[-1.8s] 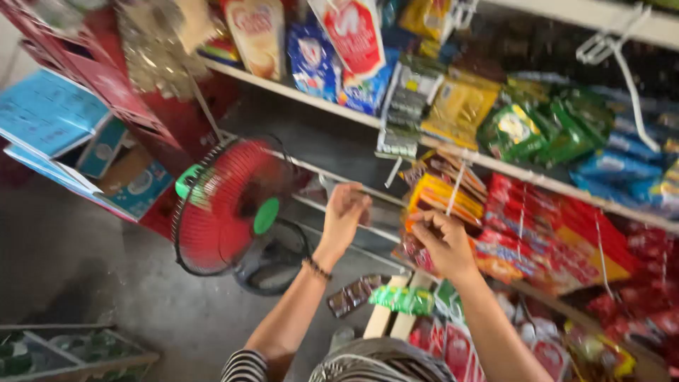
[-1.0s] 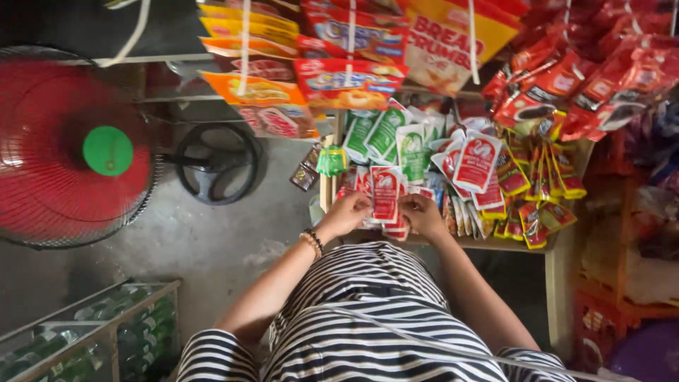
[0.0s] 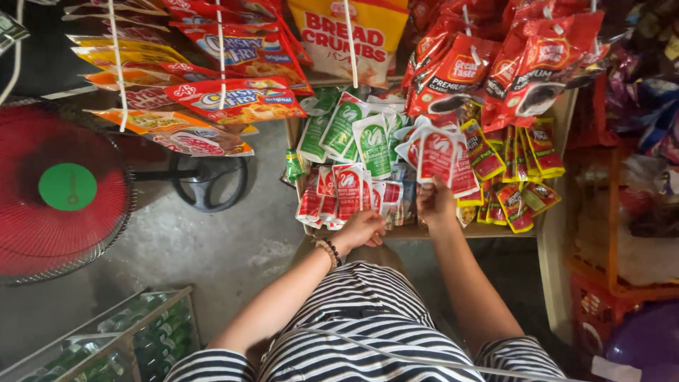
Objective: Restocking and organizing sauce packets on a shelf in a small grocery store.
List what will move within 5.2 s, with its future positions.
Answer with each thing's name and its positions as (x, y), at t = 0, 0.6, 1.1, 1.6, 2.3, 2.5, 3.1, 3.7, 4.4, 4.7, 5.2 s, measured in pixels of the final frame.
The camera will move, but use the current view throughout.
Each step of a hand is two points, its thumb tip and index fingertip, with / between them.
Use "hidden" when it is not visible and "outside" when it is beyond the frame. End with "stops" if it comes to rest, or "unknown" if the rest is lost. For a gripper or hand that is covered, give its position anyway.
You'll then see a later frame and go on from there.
red and white soy sauce pouch: (437, 157) (358, 198) (317, 189) (197, 213) outside outside hidden hidden hidden hidden hidden
left hand: (384, 220)/(384, 227) (362, 193)/(359, 186) (324, 189)/(320, 177) (201, 218)/(188, 200) outside outside unknown
right hand: (433, 174)/(432, 181) (373, 222)/(375, 231) (343, 217)/(345, 199) (237, 242)/(251, 218) outside outside outside outside outside outside outside

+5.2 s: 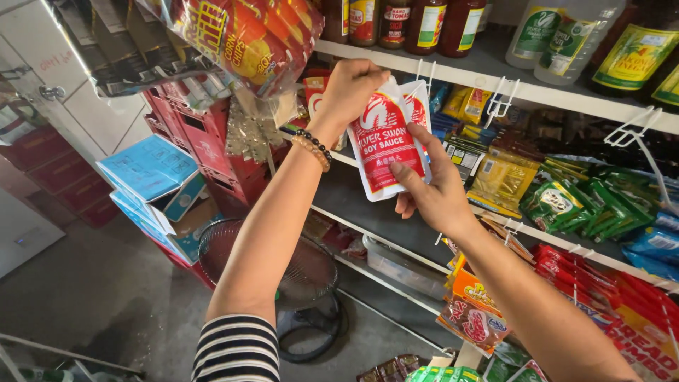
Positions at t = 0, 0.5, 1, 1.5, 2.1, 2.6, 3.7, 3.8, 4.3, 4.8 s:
red and white soy sauce pouch: (384, 140) (392, 142) (394, 128) (396, 118) stops
left hand: (387, 74)/(384, 87) (405, 100)/(396, 109) (411, 92)/(405, 97) (403, 144)/(385, 133) (397, 162)/(393, 156) (419, 235)/(423, 231) outside outside outside outside
right hand: (394, 167)/(408, 129) (402, 172)/(418, 142) (410, 168)/(427, 134) (412, 164)/(429, 153) (429, 179)/(426, 172) (425, 224)/(424, 220) (521, 370)/(517, 366) outside outside outside

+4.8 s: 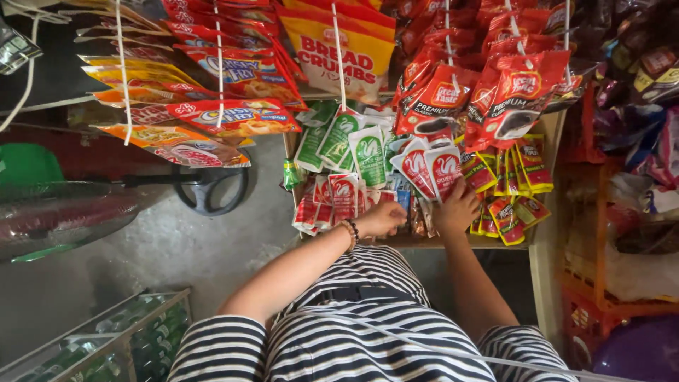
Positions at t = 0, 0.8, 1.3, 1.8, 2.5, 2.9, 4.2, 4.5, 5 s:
red and white soy sauce pouch: (446, 172) (407, 190) (357, 203) (346, 201) (288, 221) (221, 238) outside outside outside
left hand: (406, 220)/(405, 218) (395, 200)/(393, 213) (367, 197)/(370, 199) (350, 195)/(357, 188) (286, 230)/(287, 211) (209, 251)/(208, 227) outside outside unknown
right hand: (434, 200)/(465, 175) (404, 200)/(408, 195) (358, 254)/(361, 211) (356, 243)/(345, 211) (316, 273)/(308, 255) (271, 281)/(263, 268) outside outside outside

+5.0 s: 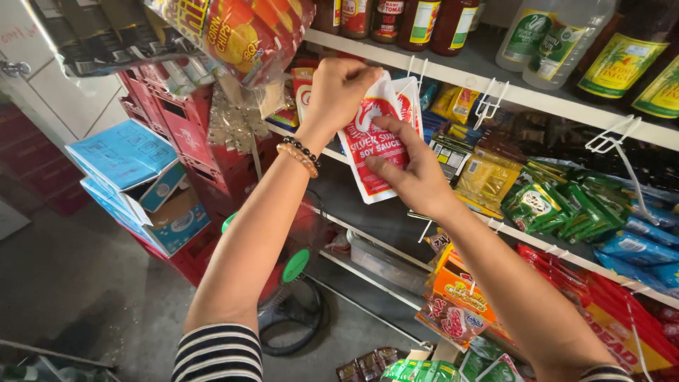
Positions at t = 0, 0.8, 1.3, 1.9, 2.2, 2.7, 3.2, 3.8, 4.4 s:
red and white soy sauce pouch: (376, 140) (379, 148) (390, 134) (394, 125) (395, 120) (381, 114) stops
left hand: (378, 70)/(368, 84) (386, 96)/(373, 108) (400, 88)/(394, 94) (384, 104)/(377, 94) (388, 149)/(388, 145) (398, 202)/(399, 203) (430, 312)/(433, 312) outside outside
right hand: (370, 162)/(375, 124) (373, 169)/(379, 134) (384, 161)/(392, 125) (396, 157)/(400, 140) (398, 161)/(401, 156) (415, 209)/(415, 207) (457, 298)/(456, 296) outside outside

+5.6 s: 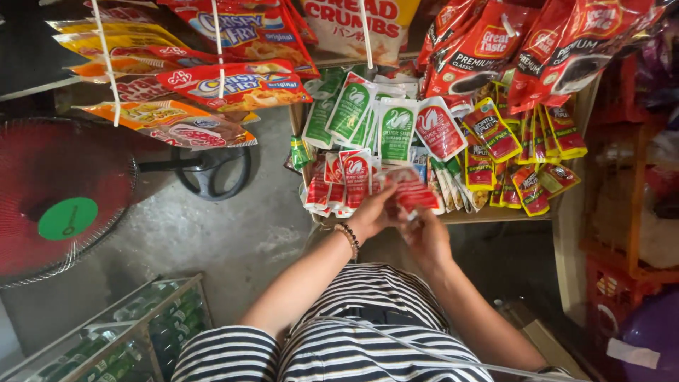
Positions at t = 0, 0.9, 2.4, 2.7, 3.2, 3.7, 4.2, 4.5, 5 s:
red and white soy sauce pouch: (406, 191) (310, 190) outside outside outside outside outside outside outside
left hand: (394, 186)/(403, 191) (286, 179)/(286, 168) outside unknown
right hand: (420, 208)/(414, 208) (332, 229)/(333, 212) outside outside outside outside outside outside outside

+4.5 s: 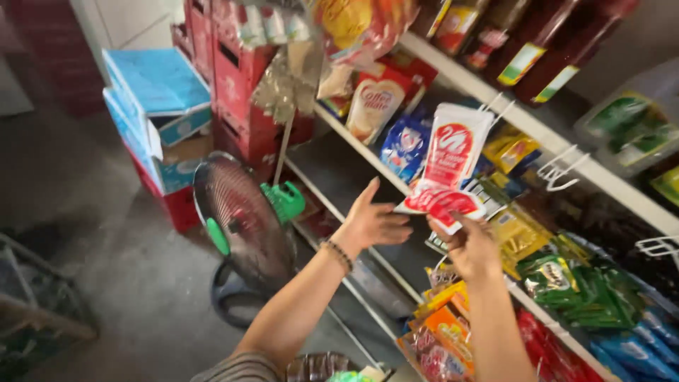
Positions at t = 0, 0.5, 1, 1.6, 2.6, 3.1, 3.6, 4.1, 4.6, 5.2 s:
red and white soy sauce pouch: (440, 204) (430, 185) (437, 159) (436, 163) (446, 175) (451, 153) (437, 138) (437, 138) hidden hidden
left hand: (374, 181)/(395, 209) (419, 136)/(416, 138) (452, 106)/(442, 101) (463, 106)/(464, 110) (468, 133)/(467, 134) (458, 139)/(448, 113) (428, 201)/(409, 184) (457, 348)/(452, 347) outside outside
right hand: (456, 213)/(452, 203) (436, 224)/(429, 211) (436, 187)/(422, 178) (434, 190)/(418, 182) (441, 204)/(434, 198) (447, 211)/(444, 207) (457, 236)/(452, 228) (508, 358)/(496, 347) outside outside

